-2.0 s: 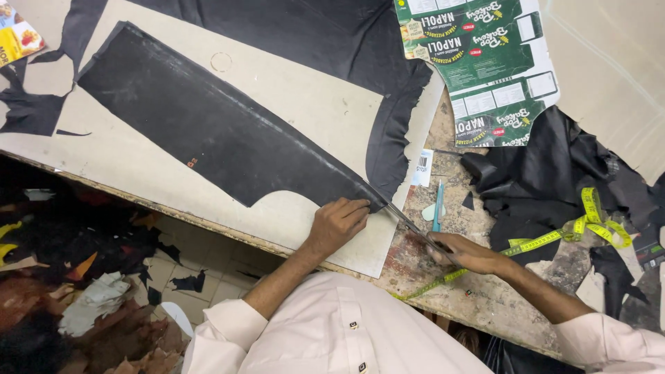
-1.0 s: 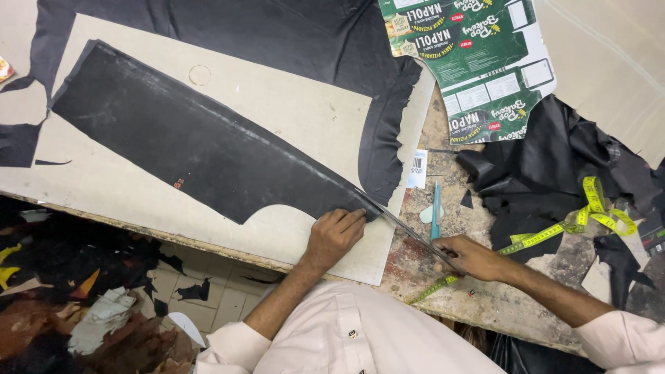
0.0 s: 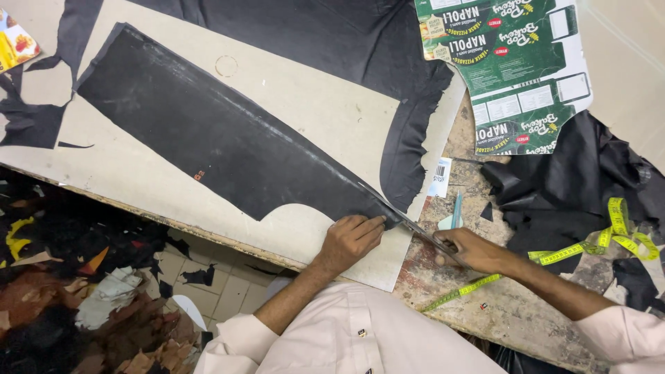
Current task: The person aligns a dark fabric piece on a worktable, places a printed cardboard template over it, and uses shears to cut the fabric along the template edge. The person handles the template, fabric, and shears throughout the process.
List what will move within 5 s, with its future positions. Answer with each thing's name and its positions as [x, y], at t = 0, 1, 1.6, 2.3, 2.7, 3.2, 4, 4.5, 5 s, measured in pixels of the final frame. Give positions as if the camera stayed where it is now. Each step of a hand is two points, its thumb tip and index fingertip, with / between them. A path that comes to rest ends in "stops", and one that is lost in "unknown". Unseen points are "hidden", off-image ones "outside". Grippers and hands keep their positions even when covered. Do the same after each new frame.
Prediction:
large metal shears: [419, 231] [407, 220] [401, 213] [380, 195] [377, 192] [376, 191] [360, 179] [341, 166] [338, 166]
left hand: [381, 234]/[381, 226] [379, 232]/[377, 225] [377, 232]/[375, 226] [377, 231]/[373, 226] [376, 230]/[374, 226] [373, 229]/[373, 224] [368, 230]/[369, 224] [364, 230]/[368, 225] [266, 137]/[267, 125]
right hand: [433, 263]/[446, 259] [420, 249]/[432, 250] [404, 236]/[415, 237] [384, 221]/[407, 219] [381, 219]/[396, 214] [384, 218]/[397, 220] [364, 205]/[381, 201] [342, 191]/[362, 186] [343, 191]/[356, 190]

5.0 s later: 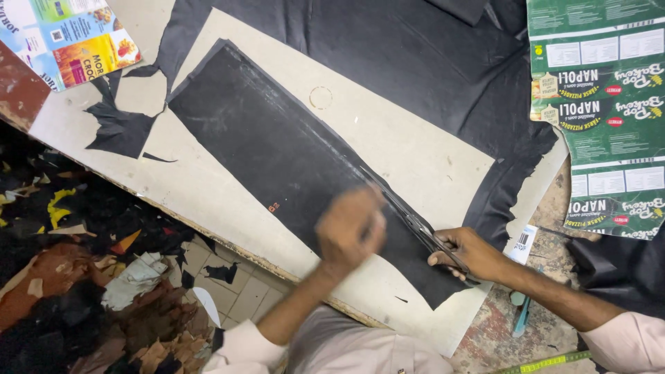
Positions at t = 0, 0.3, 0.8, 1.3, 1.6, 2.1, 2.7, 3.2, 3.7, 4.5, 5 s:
large metal shears: [424, 231] [423, 230] [420, 225] [415, 216] [418, 214] [410, 200] [402, 201] [399, 194] [387, 178] [368, 157] [357, 146]
left hand: [374, 215]/[377, 201] [260, 76]/[230, 48] [262, 76]/[232, 49] [263, 74]/[234, 48] [261, 76]/[231, 50] [265, 78]/[234, 52] [270, 80]/[241, 55] [271, 79]/[243, 54] [271, 76]/[243, 52] [264, 77]/[243, 53] [265, 77]/[245, 51]
right hand: [429, 261]/[442, 262] [428, 258]/[443, 261] [429, 257]/[444, 263] [420, 252]/[436, 251] [424, 255]/[437, 253] [415, 238]/[436, 235] [409, 239]/[422, 237] [403, 232]/[420, 225] [391, 216]/[411, 205] [370, 193]/[393, 188] [358, 183]/[381, 176]

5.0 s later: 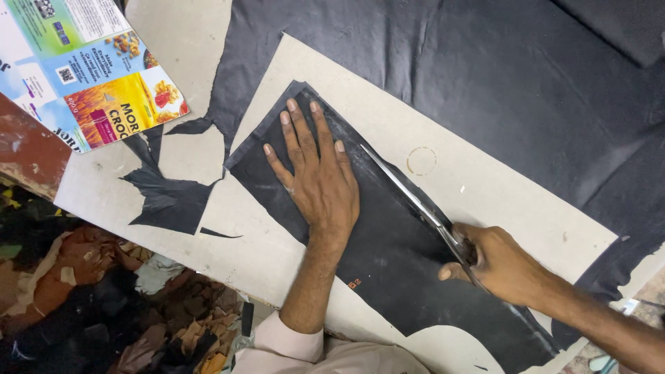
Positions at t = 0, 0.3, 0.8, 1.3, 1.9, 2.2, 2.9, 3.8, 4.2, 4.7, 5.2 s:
large metal shears: [434, 220] [433, 215] [419, 195] [407, 181] [397, 172] [397, 168] [418, 174] [406, 174] [405, 176] [389, 162] [404, 165]
right hand: [437, 279]/[460, 262] [434, 273]/[450, 255] [419, 253]/[441, 237] [407, 239]/[440, 231] [394, 226]/[428, 219] [397, 224]/[432, 217] [429, 226]/[465, 225] [414, 231]/[448, 224] [415, 229]/[441, 227] [391, 218]/[422, 211] [421, 210]/[453, 215]

